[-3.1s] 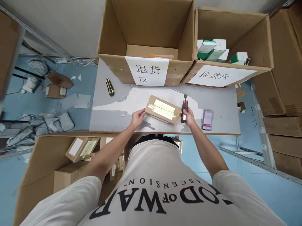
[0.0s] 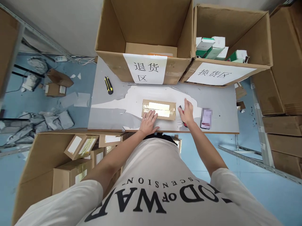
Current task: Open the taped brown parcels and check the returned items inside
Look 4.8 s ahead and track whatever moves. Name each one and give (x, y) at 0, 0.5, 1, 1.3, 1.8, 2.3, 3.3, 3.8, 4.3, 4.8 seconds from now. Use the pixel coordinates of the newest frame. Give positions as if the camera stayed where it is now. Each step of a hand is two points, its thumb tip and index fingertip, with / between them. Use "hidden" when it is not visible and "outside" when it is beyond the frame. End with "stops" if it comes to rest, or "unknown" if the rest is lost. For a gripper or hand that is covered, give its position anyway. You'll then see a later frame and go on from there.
white foam wrapping sleeve: hidden hidden (151, 109) (151, 109) (151, 109) (151, 109) (151, 109) (151, 110) (151, 110) (165, 101)
left hand: (159, 127)/(157, 114) (158, 129)/(158, 114) (157, 127)/(157, 113) (147, 119)/(148, 103) (145, 117)/(145, 101) (139, 115)/(147, 106) (148, 122)/(141, 102) (151, 123)/(141, 104) (151, 122)/(141, 103) (153, 121)/(142, 102)
right hand: (178, 110)/(183, 101) (165, 104)/(166, 102) (167, 94)/(169, 93) (163, 112)/(161, 106) (163, 118)/(164, 116) (165, 125)/(161, 123) (171, 122)/(177, 108) (156, 116)/(162, 102) (160, 111)/(160, 109) (171, 97)/(172, 89)

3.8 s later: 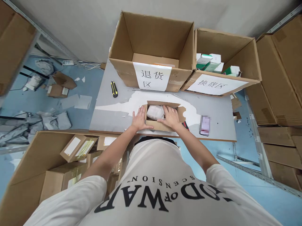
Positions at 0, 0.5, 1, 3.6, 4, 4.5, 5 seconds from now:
taped brown cardboard parcel: (163, 116) (162, 115) (160, 118) (157, 107) stops
green and white checkered book: hidden hidden (167, 101) (177, 101) (177, 98) (182, 106) (177, 95)
white foam wrapping sleeve: (156, 112) (155, 113) (170, 104) (123, 106) (123, 112) stops
left hand: (153, 126)/(144, 107) (154, 125)/(144, 107) (155, 124)/(145, 106) (110, 101)/(101, 98) (159, 113)/(158, 108) (161, 114)/(161, 116) (149, 111)/(163, 112)
right hand: (158, 119)/(164, 107) (162, 115)/(162, 114) (174, 102)/(175, 94) (186, 108)/(186, 104) (184, 109)/(184, 104) (202, 85)/(204, 69) (194, 74)/(195, 75)

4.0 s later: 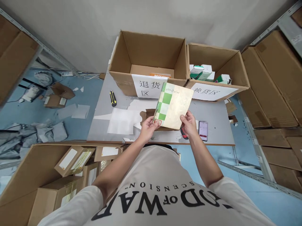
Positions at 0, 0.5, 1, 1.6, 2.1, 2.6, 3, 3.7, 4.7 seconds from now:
green and white checkered book: (174, 106) (178, 113) (173, 103) (165, 104) (164, 115) (168, 108) (174, 113) (167, 109) (170, 114)
left hand: (158, 122)/(157, 117) (160, 123)/(160, 124) (148, 120)/(162, 120) (159, 116)/(157, 107) (155, 115)/(156, 108) (155, 123)/(154, 119) (155, 125)/(156, 121) (158, 127)/(158, 120) (154, 124)/(155, 119)
right hand: (181, 116)/(181, 111) (195, 95)/(196, 81) (187, 85)/(189, 86) (184, 116)/(182, 111) (179, 118)/(175, 116) (179, 116)/(179, 115) (187, 101)/(187, 89) (186, 100)/(182, 96) (184, 102)/(177, 96)

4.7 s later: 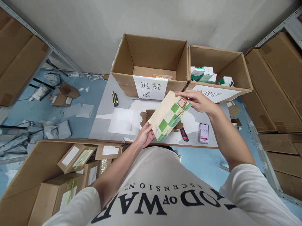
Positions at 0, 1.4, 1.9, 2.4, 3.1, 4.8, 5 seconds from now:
taped brown cardboard parcel: (151, 117) (151, 117) (151, 117) (161, 121) (161, 119) (159, 122) (159, 121)
red and black utility knife: (184, 134) (184, 134) (184, 134) (184, 134) (184, 134) hidden (181, 128)
green and white checkered book: (169, 116) (174, 75) (167, 75) (162, 75) hidden hidden hidden
left hand: (153, 125)/(154, 120) (147, 119)/(150, 119) (129, 124)/(130, 125) (148, 135)/(146, 132) (148, 126)/(147, 122) (151, 126)/(145, 124) (151, 126)/(145, 124)
right hand: (183, 103)/(175, 97) (185, 70)/(185, 74) unknown

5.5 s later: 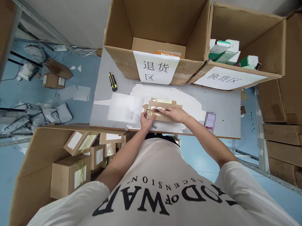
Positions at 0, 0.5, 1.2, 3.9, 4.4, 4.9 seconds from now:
taped brown cardboard parcel: (162, 111) (163, 110) (165, 112) (288, 225) (202, 175) (193, 156)
red and black utility knife: (161, 111) (163, 112) (194, 118) hidden (191, 119) (191, 119)
left hand: (155, 115)/(148, 113) (155, 115)/(148, 113) (155, 115)/(148, 115) (221, 166)/(219, 166) unknown
right hand: (168, 115)/(160, 110) (171, 115)/(160, 112) (208, 123)/(192, 118) outside (219, 209)/(207, 191) (215, 178)/(207, 169)

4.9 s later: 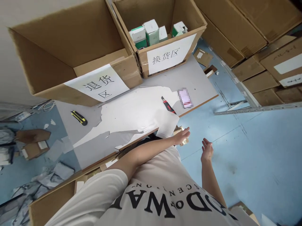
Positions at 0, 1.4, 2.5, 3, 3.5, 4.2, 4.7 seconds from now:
brown parcel with white label: (112, 165) (112, 165) (112, 163) (118, 158) (104, 182) (101, 221) (94, 222)
left hand: (190, 132)/(190, 127) outside (95, 174)/(97, 171) unknown
right hand: (211, 143)/(204, 138) (96, 169)/(87, 158) (124, 149)/(125, 149) (126, 148)/(122, 153) (112, 162)/(110, 167) (83, 208)/(89, 209) (78, 204)/(84, 204)

